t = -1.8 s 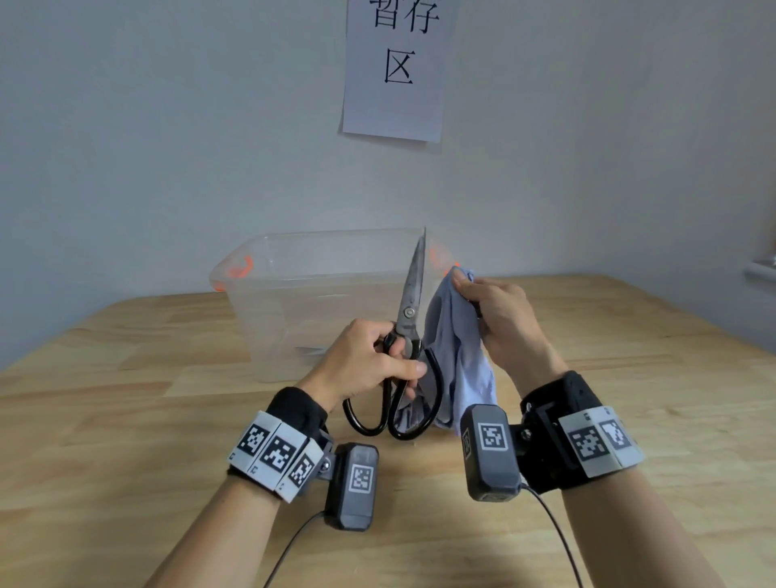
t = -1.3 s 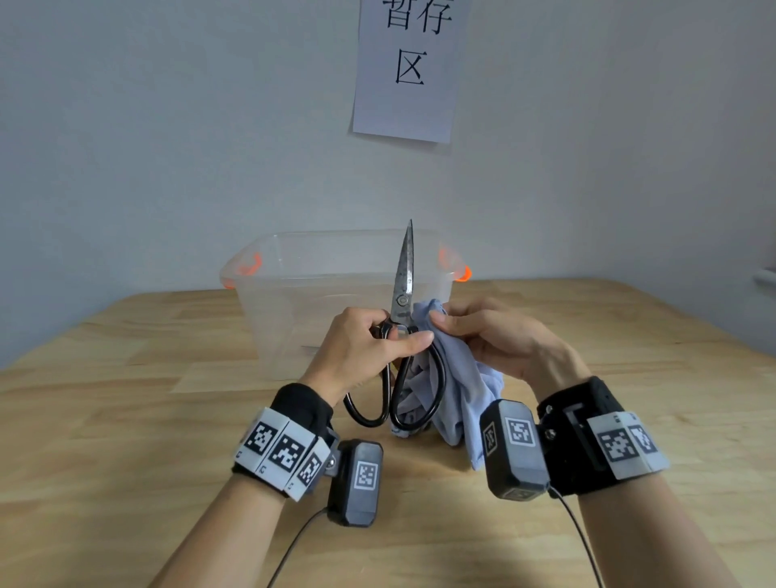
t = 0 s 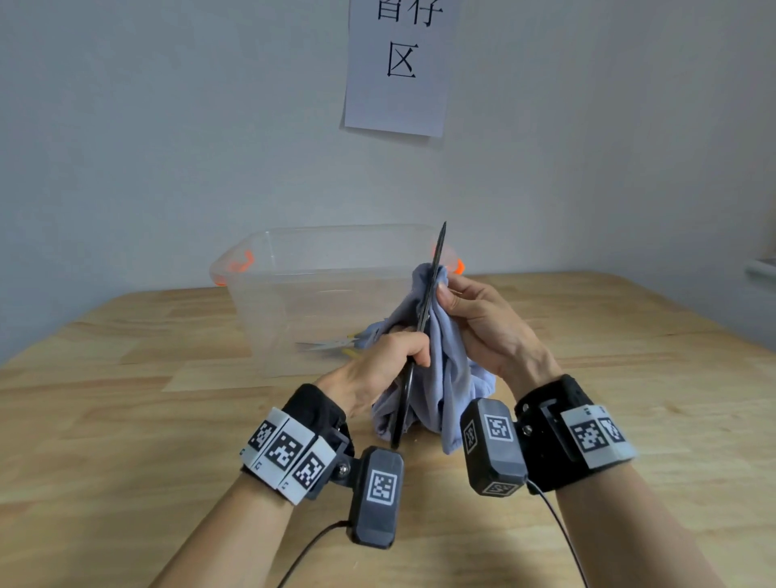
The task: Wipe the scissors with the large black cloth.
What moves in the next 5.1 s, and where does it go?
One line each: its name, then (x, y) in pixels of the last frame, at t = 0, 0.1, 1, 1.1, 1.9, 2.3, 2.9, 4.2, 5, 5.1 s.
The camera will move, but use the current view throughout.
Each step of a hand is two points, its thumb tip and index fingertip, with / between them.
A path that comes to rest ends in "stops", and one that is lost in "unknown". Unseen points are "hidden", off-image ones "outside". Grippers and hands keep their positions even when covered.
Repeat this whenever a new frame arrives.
large black-handled scissors: (420, 331) (425, 331) (398, 305) (398, 305) (399, 310) (404, 308) (393, 298) (400, 307) stops
light blue-grey cloth: (444, 364) (447, 363) (447, 364) (449, 364) (440, 371) (442, 371) (445, 369) (437, 380) stops
left hand: (433, 359)/(429, 354) (437, 359)/(438, 351) (417, 353)/(408, 330) (417, 353)/(408, 330) (413, 337)/(393, 315) (413, 326)/(400, 310) (383, 322)/(377, 304) (404, 321)/(395, 310) stops
right hand: (435, 287)/(420, 284) (435, 287)/(424, 290) (424, 296)/(409, 277) (419, 299)/(410, 276) (401, 292)/(403, 315) (408, 290)/(440, 321) (425, 293)/(421, 310) (403, 285)/(395, 300) (417, 284)/(389, 292) (415, 279)/(386, 290)

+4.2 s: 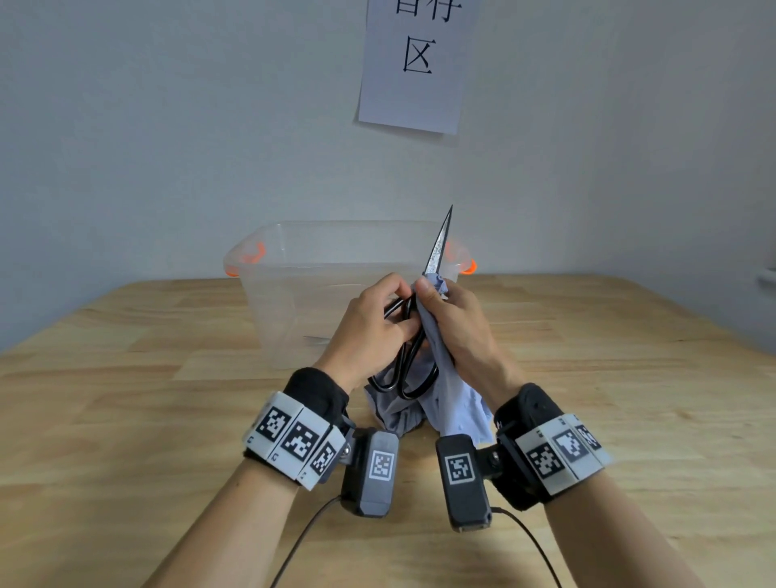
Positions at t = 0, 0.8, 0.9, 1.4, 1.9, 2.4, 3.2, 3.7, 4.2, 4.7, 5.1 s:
left hand: (418, 318)/(409, 306) (411, 320)/(407, 308) (411, 317)/(407, 306) (418, 324)/(414, 308) (429, 320)/(417, 312) (420, 320)/(409, 315) (431, 322)/(417, 316) (407, 322)/(402, 305) (401, 317)/(399, 299) (403, 317)/(397, 303) (412, 293)/(418, 290)
right hand: (418, 281)/(409, 296) (432, 281)/(403, 288) (429, 275)/(400, 286) (415, 299)/(406, 294) (423, 282)/(413, 304) (417, 286)/(412, 310) (424, 272)/(446, 323) (430, 288)/(419, 310) (443, 281)/(440, 292) (433, 282)/(432, 287) (427, 289)/(436, 279)

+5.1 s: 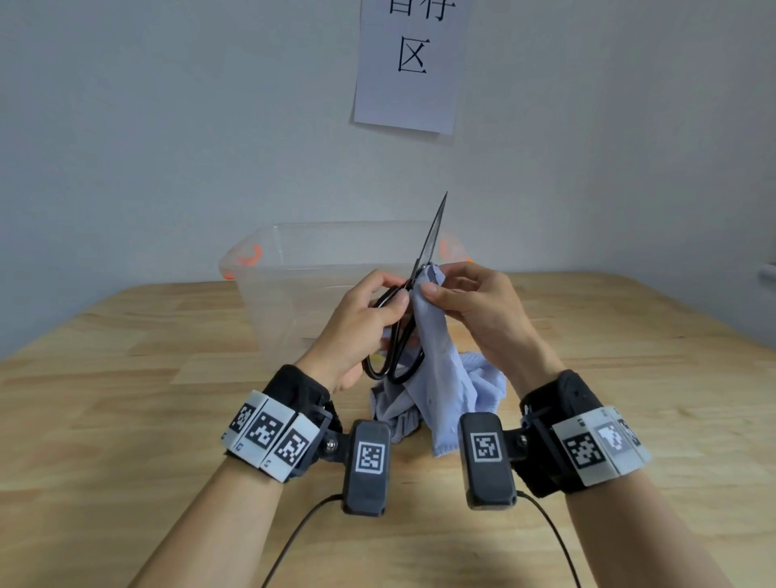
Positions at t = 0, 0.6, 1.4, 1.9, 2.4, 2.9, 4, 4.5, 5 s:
left hand: (406, 293)/(413, 291) (400, 277)/(405, 302) (400, 276)/(409, 300) (395, 278)/(406, 296) (399, 276)/(412, 296) (393, 277)/(410, 292) (394, 283)/(406, 298) stops
right hand: (422, 289)/(431, 279) (421, 302)/(425, 288) (414, 287)/(426, 284) (427, 297)/(435, 296) (412, 289)/(420, 296) (427, 298)/(435, 302) (420, 297)/(425, 307) (429, 289)/(438, 301) (426, 293)/(439, 299)

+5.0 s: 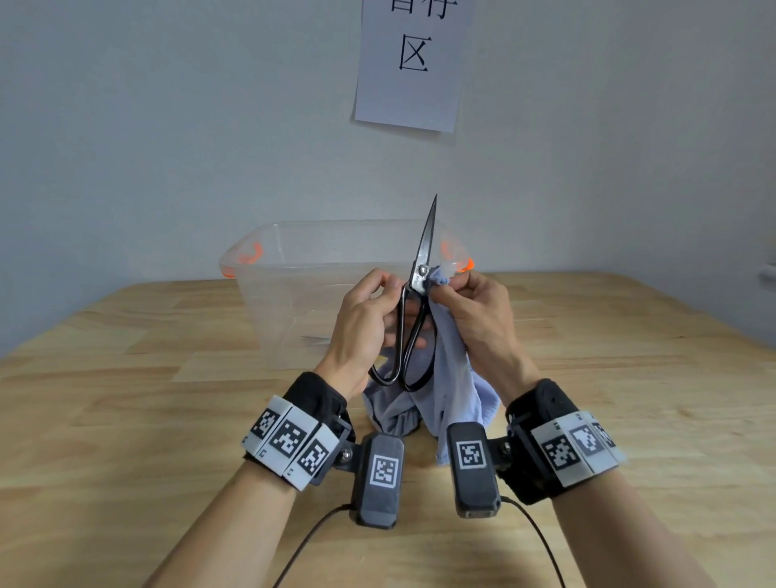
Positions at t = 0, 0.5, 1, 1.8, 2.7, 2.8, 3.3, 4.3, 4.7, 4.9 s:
large black-handled scissors: (417, 290) (414, 290) (415, 298) (416, 300) (411, 307) (411, 307) (422, 304) stops
left hand: (398, 280)/(408, 301) (397, 292)/(402, 294) (422, 320)/(408, 301) (413, 288)/(413, 306) (401, 272)/(436, 285) (401, 273)/(435, 283) (418, 288)/(423, 309) (414, 295)/(420, 319) (408, 293)/(416, 310) (409, 294)/(414, 315)
right hand: (427, 292)/(440, 297) (441, 289)/(438, 286) (438, 267)/(419, 284) (444, 268)/(425, 279) (419, 283)/(420, 307) (420, 277)/(431, 314) (442, 268)/(431, 308) (442, 259)/(443, 313) (432, 273)/(420, 296) (430, 267)/(437, 309)

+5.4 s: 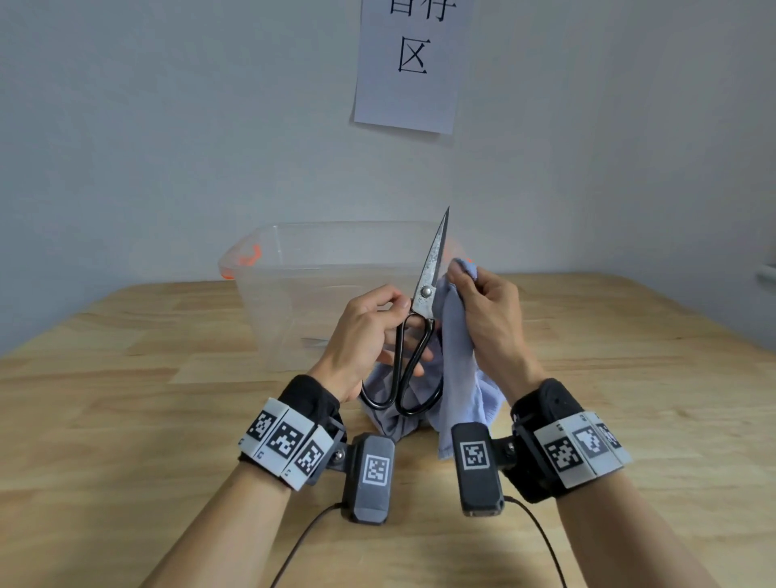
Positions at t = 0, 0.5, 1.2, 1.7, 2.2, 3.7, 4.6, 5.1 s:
light blue-grey cloth: (457, 370) (457, 367) (445, 374) stops
left hand: (407, 301)/(411, 317) (405, 300)/(405, 315) (403, 292)/(410, 315) (396, 291)/(405, 317) (398, 296)/(401, 324) (402, 295)/(400, 324) (398, 297)/(390, 324) (399, 298)/(394, 324)
right hand: (452, 263)/(442, 297) (456, 254)/(439, 294) (427, 274)/(434, 285) (418, 292)/(419, 292) (414, 292)/(418, 295) (414, 297)/(433, 301) (412, 294)/(433, 303) (427, 290)/(437, 301)

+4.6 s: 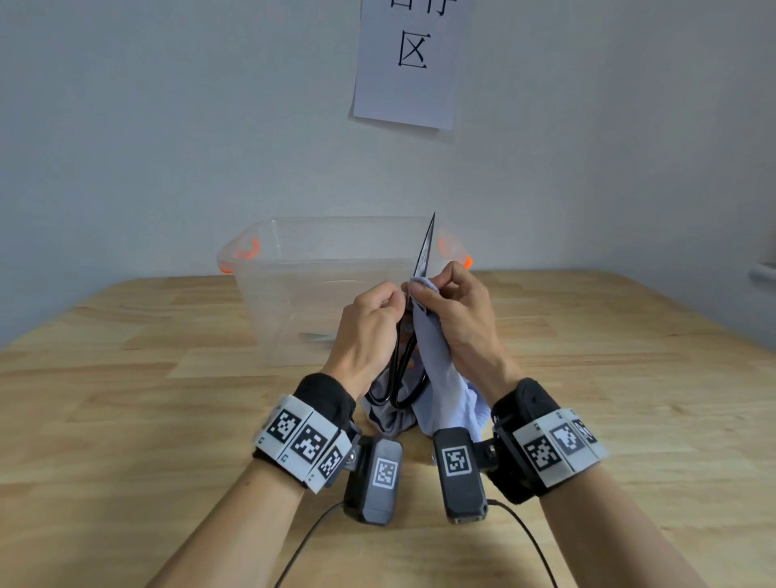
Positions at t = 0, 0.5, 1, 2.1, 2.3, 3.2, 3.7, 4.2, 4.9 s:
left hand: (398, 292)/(390, 319) (399, 293)/(393, 319) (403, 290)/(396, 318) (394, 291)/(399, 312) (399, 295)/(392, 318) (399, 295)/(405, 318) (401, 296)/(406, 320) (408, 299)/(414, 321) (413, 297)/(417, 316)
right hand: (412, 288)/(433, 298) (427, 285)/(436, 296) (426, 276)/(437, 294) (414, 301)/(432, 306) (431, 287)/(440, 299) (420, 293)/(434, 302) (428, 290)/(440, 300) (430, 284)/(447, 292) (449, 280)/(460, 286)

